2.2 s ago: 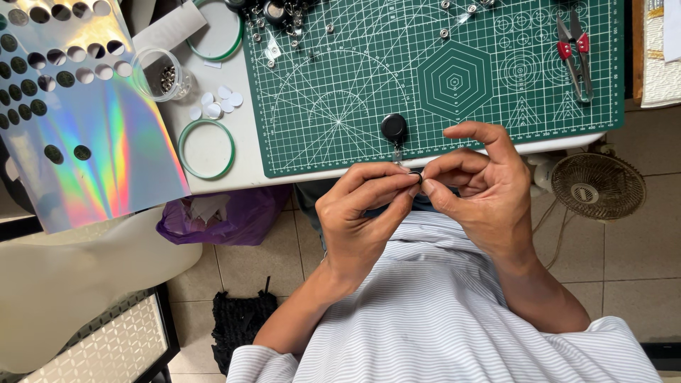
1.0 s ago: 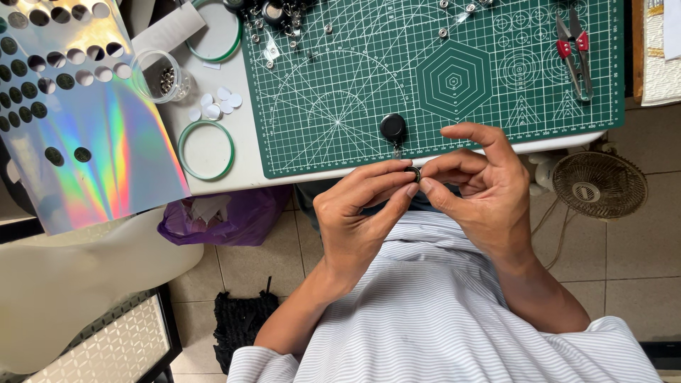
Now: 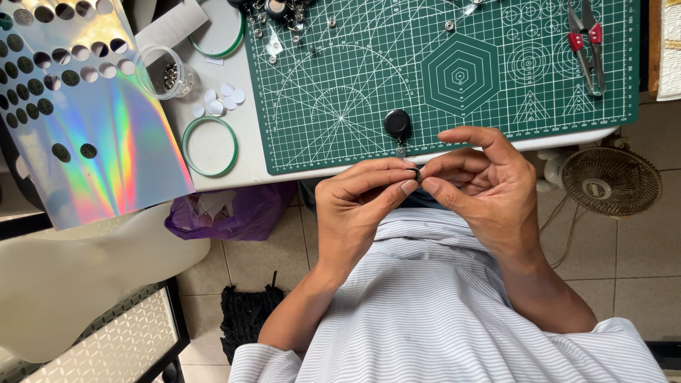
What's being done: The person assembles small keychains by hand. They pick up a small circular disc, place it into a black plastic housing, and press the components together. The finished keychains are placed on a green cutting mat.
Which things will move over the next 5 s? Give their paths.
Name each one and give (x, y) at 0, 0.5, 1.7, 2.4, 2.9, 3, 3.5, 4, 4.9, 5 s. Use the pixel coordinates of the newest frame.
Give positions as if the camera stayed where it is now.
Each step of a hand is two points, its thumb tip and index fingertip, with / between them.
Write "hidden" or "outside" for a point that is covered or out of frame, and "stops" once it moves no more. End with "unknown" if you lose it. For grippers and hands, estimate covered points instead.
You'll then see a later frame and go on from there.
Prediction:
round dark sticker with gold emblem: (415, 173) (415, 174) (416, 177) (414, 179) (414, 182) (415, 182) (416, 182) (415, 183) (403, 186) (394, 188)
left hand: (408, 187)/(409, 172) (406, 187)/(407, 172) (405, 189)/(408, 173) (405, 190)/(406, 175) (406, 192)/(407, 177) (405, 192)/(406, 178) (408, 192)/(409, 177) (409, 191)/(409, 178) (396, 199)/(396, 183) (386, 202)/(388, 188)

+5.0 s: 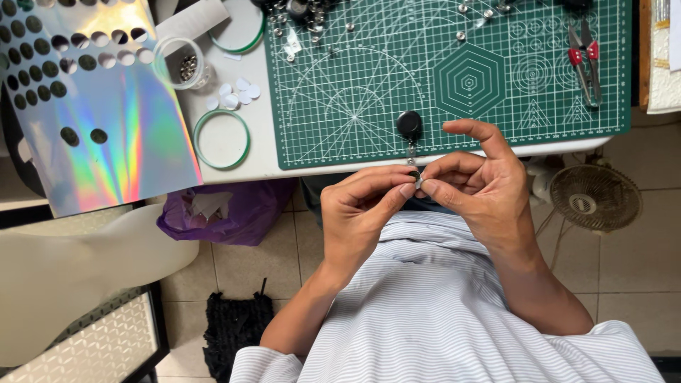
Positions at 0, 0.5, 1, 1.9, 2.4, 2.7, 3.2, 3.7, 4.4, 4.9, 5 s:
round dark sticker with gold emblem: (416, 178) (309, 194) (248, 208) (341, 182) (396, 181) (416, 185) (408, 181) (412, 184) (422, 182) (423, 184) (423, 190)
white round backing paper: hidden (342, 180) (221, 109) hidden hidden hidden hidden hidden hidden hidden hidden
left hand: (409, 189)/(411, 176) (292, 196)/(304, 186) (238, 216)/(244, 205) (322, 181)/(341, 145) (387, 180)/(388, 143) (416, 197)/(390, 165) (415, 189)/(388, 175) (416, 190)/(396, 181) (423, 190)/(410, 181) (430, 211)/(408, 183) (424, 214)/(414, 182)
right hand: (429, 181)/(447, 125) (351, 179)/(349, 133) (208, 93)/(182, 73) (384, 203)/(388, 175) (437, 194)/(445, 167) (438, 190)/(441, 172) (435, 185)/(431, 177) (431, 184)/(426, 175) (433, 180)/(442, 134) (434, 183)/(443, 130) (437, 184)/(442, 131)

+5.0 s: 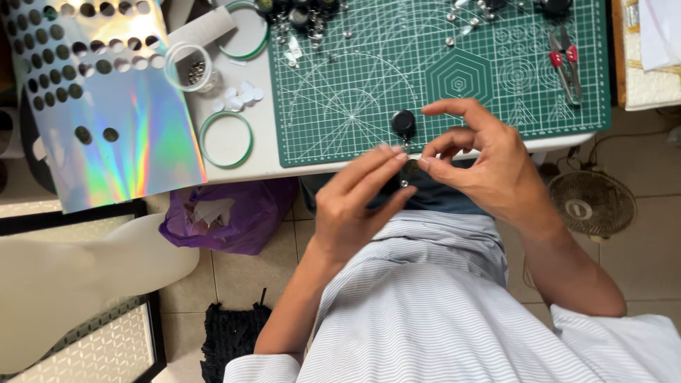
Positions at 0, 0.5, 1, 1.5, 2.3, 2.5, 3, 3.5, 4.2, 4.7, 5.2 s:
round dark sticker with gold emblem: (412, 168) (414, 175) (411, 175) (411, 172) (412, 158) (414, 157) (417, 156) (419, 153) (419, 153) (435, 128) (422, 76)
left hand: (413, 190)/(402, 157) (407, 191)/(406, 170) (408, 189)/(405, 169) (407, 185)/(406, 165) (408, 174)/(406, 150) (410, 173)/(408, 149) (414, 173)/(412, 150) (415, 169)/(414, 144) (413, 168)/(414, 146) (394, 149)/(391, 122) (394, 93)/(388, 62)
right hand: (425, 162)/(428, 111) (423, 172)/(421, 115) (421, 167)/(418, 134) (423, 164)/(419, 132) (419, 176)/(423, 146) (420, 172)/(422, 150) (422, 169)/(425, 151) (423, 166)/(428, 146) (424, 165)/(428, 148) (438, 141)/(441, 119) (425, 85)/(427, 64)

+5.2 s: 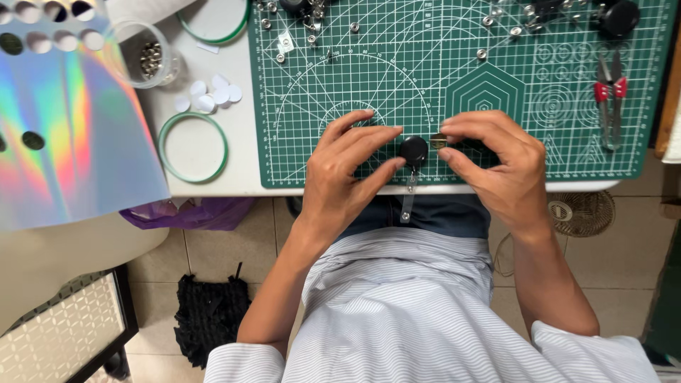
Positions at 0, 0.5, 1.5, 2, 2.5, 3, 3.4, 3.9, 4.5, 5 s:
round dark sticker with gold emblem: (438, 141) (439, 130) (424, 132) (415, 133) (412, 133) stops
left hand: (403, 162)/(400, 127) (403, 150)/(399, 111) (401, 147)/(398, 110) (398, 145)/(398, 114) stops
right hand: (440, 151)/(447, 129) (439, 138)/(450, 116) (426, 144)/(433, 119) (419, 145)/(424, 122) (417, 146)/(423, 121) (417, 145)/(419, 122) stops

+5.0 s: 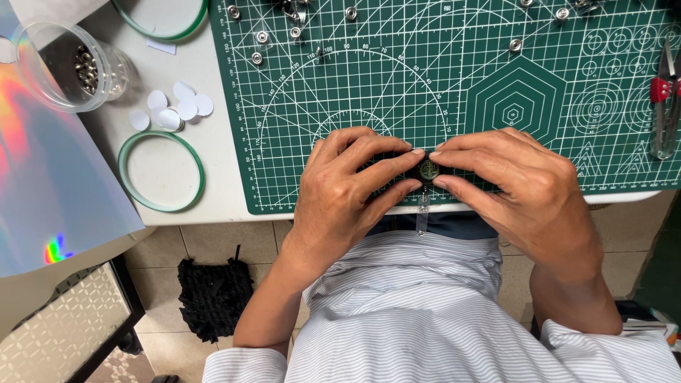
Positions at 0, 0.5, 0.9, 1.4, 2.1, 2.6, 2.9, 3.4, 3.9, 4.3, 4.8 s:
right hand: (440, 183)/(441, 159) (442, 181)/(442, 158) (441, 180)/(441, 160) (440, 182)/(439, 161) (439, 182)/(439, 160) (441, 180)/(442, 158) (440, 181)/(444, 150) (440, 179)/(446, 157) (439, 180)/(443, 166) (437, 182)/(435, 163) (439, 190)/(431, 178)

